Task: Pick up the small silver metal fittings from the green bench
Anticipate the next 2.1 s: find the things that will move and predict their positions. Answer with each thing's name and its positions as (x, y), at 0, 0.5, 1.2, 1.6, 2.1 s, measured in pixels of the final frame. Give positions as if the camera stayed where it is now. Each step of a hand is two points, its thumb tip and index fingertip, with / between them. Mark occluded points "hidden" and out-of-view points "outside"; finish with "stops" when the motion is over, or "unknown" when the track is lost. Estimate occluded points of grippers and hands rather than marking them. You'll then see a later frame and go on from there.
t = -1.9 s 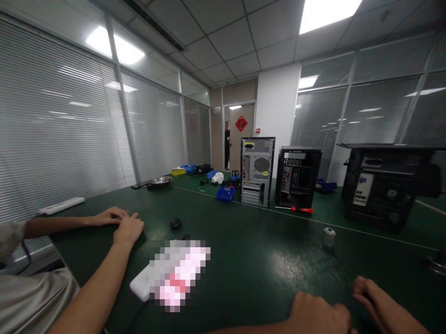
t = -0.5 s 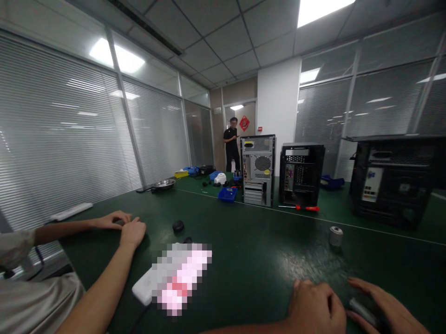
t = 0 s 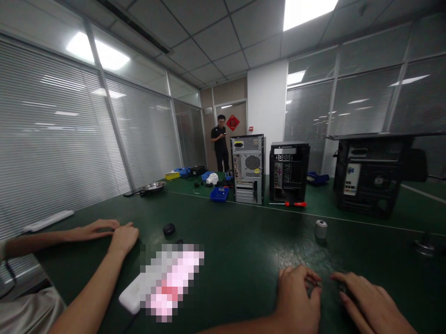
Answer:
left hand: (320, 296)/(320, 284) (322, 297)/(322, 288) (322, 299)/(321, 284) (323, 310)/(321, 285) (320, 300)/(320, 283)
right hand: (344, 303)/(331, 280) (338, 308)/(325, 290) (338, 311)/(322, 289) (336, 314)/(320, 290) (337, 311)/(323, 290)

